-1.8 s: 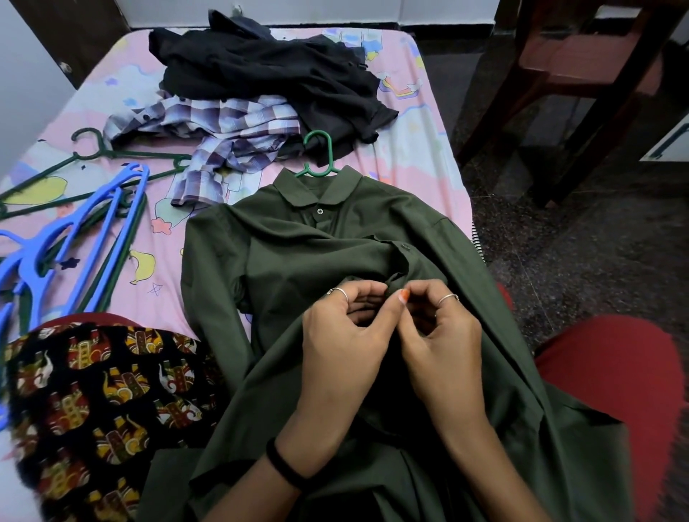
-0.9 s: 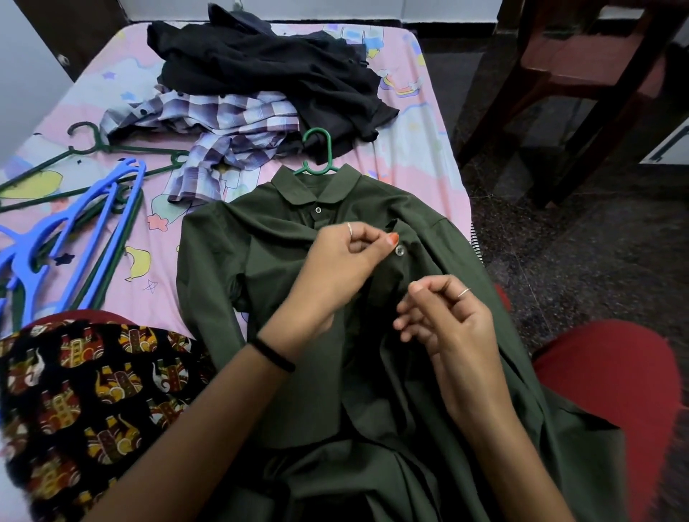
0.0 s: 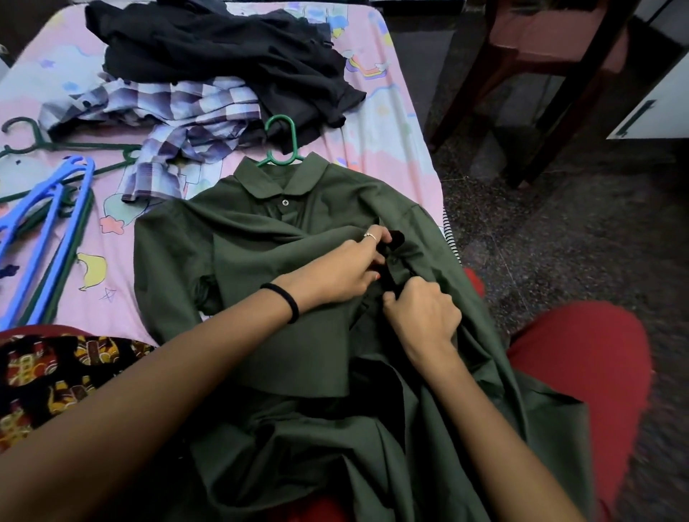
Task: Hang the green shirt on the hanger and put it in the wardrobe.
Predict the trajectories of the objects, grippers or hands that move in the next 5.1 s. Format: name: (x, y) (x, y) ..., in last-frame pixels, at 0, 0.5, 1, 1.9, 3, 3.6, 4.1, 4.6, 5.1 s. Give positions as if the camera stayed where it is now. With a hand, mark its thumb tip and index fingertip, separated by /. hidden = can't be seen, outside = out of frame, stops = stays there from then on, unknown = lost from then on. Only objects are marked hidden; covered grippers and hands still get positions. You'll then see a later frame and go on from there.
green button-up shirt: (328, 323) (331, 321) (334, 318) (339, 312) (340, 313) (343, 317) stops
left hand: (377, 272)/(387, 240) (358, 292)/(359, 279) (351, 286)/(340, 278) (382, 276)/(378, 278) (382, 291)/(380, 290) (387, 294)/(394, 294) (382, 290)/(386, 293) (381, 296)/(385, 299) (391, 284)/(392, 298)
right hand: (392, 289)/(411, 292) (400, 283)/(417, 289) (404, 291)/(413, 315) (407, 273)/(412, 261) (391, 287)/(409, 304) (395, 294)/(407, 308) (398, 291)/(394, 300) (392, 299)/(395, 303) (391, 293)/(393, 299)

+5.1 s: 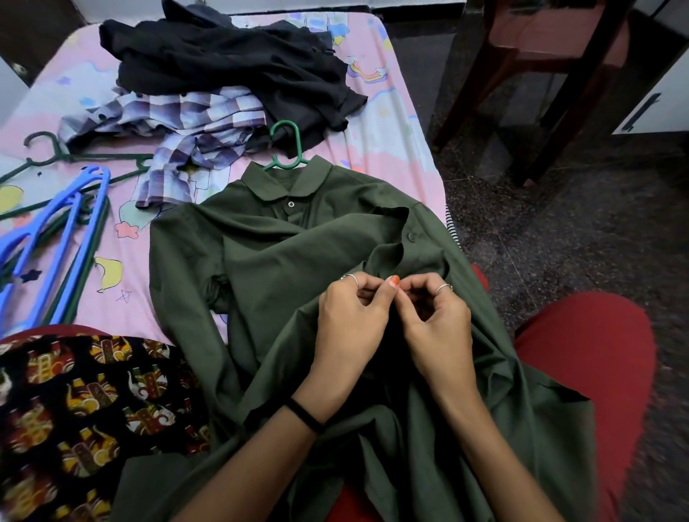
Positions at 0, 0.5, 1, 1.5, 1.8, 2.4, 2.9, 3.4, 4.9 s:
green button-up shirt: (344, 312) (352, 322) (331, 337) (324, 304) (320, 299) (318, 279) outside outside outside
green plastic hanger: (285, 166) (285, 166) (285, 166) (285, 166) (283, 165) (292, 126) hidden hidden outside
left hand: (394, 277)/(395, 291) (378, 278)/(384, 296) (329, 281)/(326, 304) (176, 213)/(150, 213) (194, 218)/(178, 225) (120, 203)/(124, 200) unknown
right hand: (394, 286)/(395, 291) (387, 294)/(398, 290) (329, 299)/(347, 308) (312, 161)/(323, 164) (294, 167)/(302, 150) (316, 136)/(319, 138) unknown

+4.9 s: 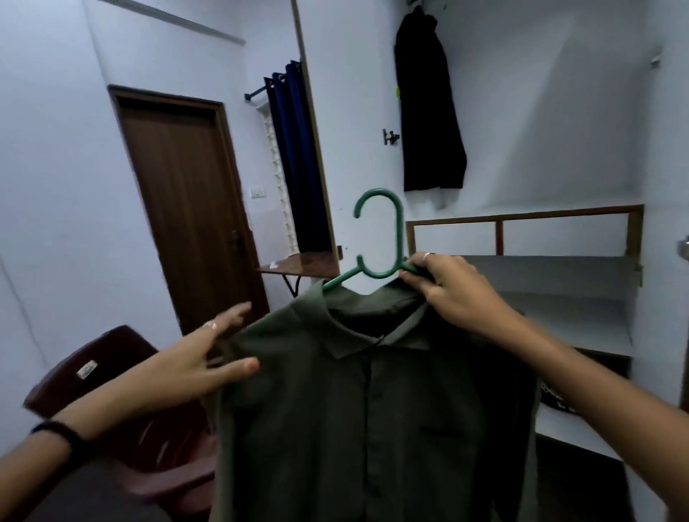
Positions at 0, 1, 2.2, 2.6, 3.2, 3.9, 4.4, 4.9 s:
green button-up shirt: (371, 425) (392, 207) (455, 120) (458, 112) (445, 113) (428, 99) (422, 95) (417, 100)
green plastic hanger: (379, 273) (390, 90) (447, 29) (448, 32) (450, 35) (445, 25) (440, 12) (440, 23)
left hand: (262, 360)/(264, 309) (381, 83)/(366, 105) (409, 57)/(407, 67) (420, 58)/(418, 69) (429, 38)/(421, 37) (427, 20)/(421, 17) (421, 7)/(414, 2) (419, 14)/(408, 11)
right hand: (400, 273)/(399, 274) (421, 57)/(412, 60) (486, 24)/(493, 28) (483, 22)/(489, 25) (483, 52)/(487, 47) (474, 73)/(476, 71) (462, 80)/(463, 78) (461, 76)/(465, 77)

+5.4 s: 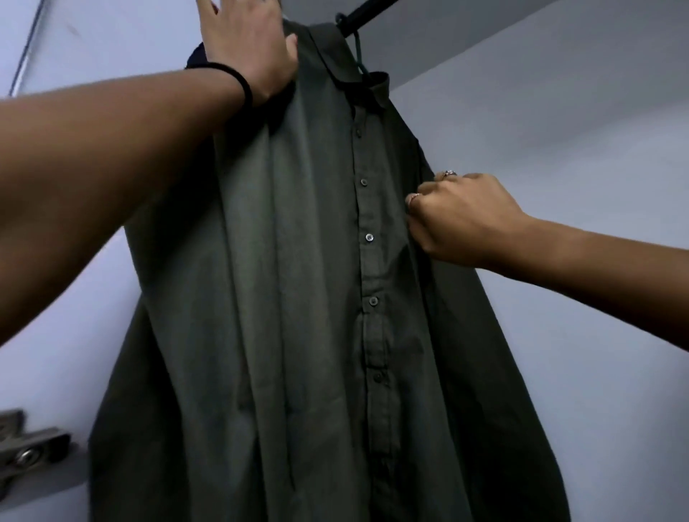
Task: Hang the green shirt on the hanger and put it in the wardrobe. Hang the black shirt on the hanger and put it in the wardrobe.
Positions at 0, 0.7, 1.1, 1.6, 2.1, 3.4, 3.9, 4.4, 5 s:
green button-up shirt: (312, 291) (308, 321) (274, 321) (149, 336) hidden hidden hidden hidden hidden
green plastic hanger: (360, 62) (366, 44) hidden hidden hidden hidden hidden hidden hidden
left hand: (290, 31)/(262, 0) (455, 315)/(449, 268) (436, 285)/(416, 227) unknown
right hand: (413, 211)/(427, 214) (536, 256)/(531, 224) (612, 257)/(590, 176) unknown

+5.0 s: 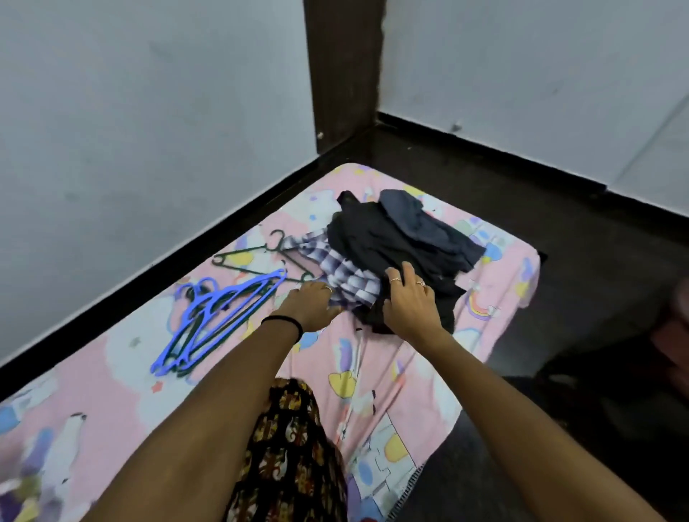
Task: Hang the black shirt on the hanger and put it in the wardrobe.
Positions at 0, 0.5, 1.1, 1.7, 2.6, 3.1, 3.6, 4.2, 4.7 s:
black button-up shirt: (388, 253) (388, 253) (386, 258) (339, 260) (290, 415) (287, 356) (286, 321) (240, 287) (242, 296)
left hand: (340, 306)/(326, 299) (352, 273)/(351, 251) (331, 281)/(332, 267) (309, 250)/(300, 217) (206, 279)/(227, 278) (197, 162)/(213, 118) (192, 181)/(166, 63) (136, 89)/(156, 71) (91, 86)/(97, 97)
right hand: (391, 302)/(391, 270) (388, 263)/(394, 255) (372, 234)/(375, 226) (376, 163)/(366, 163) (416, 454)/(429, 450) (253, 388)/(280, 380) (248, 228)/(320, 233) (181, 229)/(230, 257) (267, 229)/(288, 225)

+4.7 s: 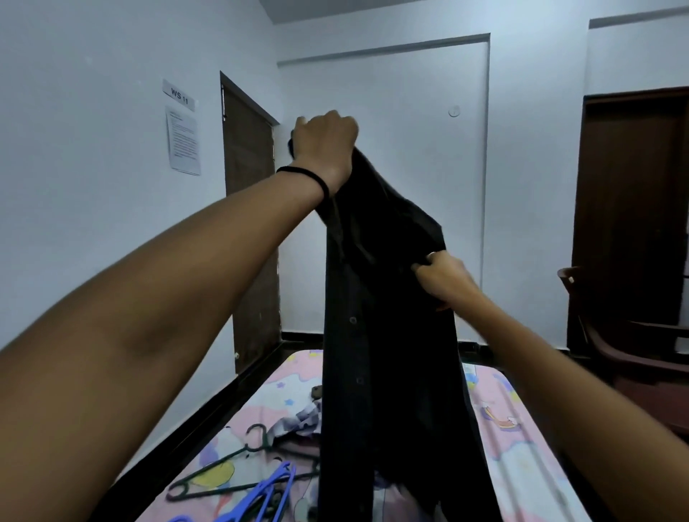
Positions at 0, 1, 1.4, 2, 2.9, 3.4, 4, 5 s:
black button-up shirt: (398, 350) (526, 276) (491, 245) (452, 211) outside outside outside outside
blue plastic hanger: (258, 499) (258, 499) (258, 499) (258, 499) (258, 499) outside (240, 468) (513, 477)
left hand: (327, 146)/(340, 147) (362, 59)/(340, 73) unknown
right hand: (412, 267)/(415, 271) (599, 8)/(607, 16) unknown

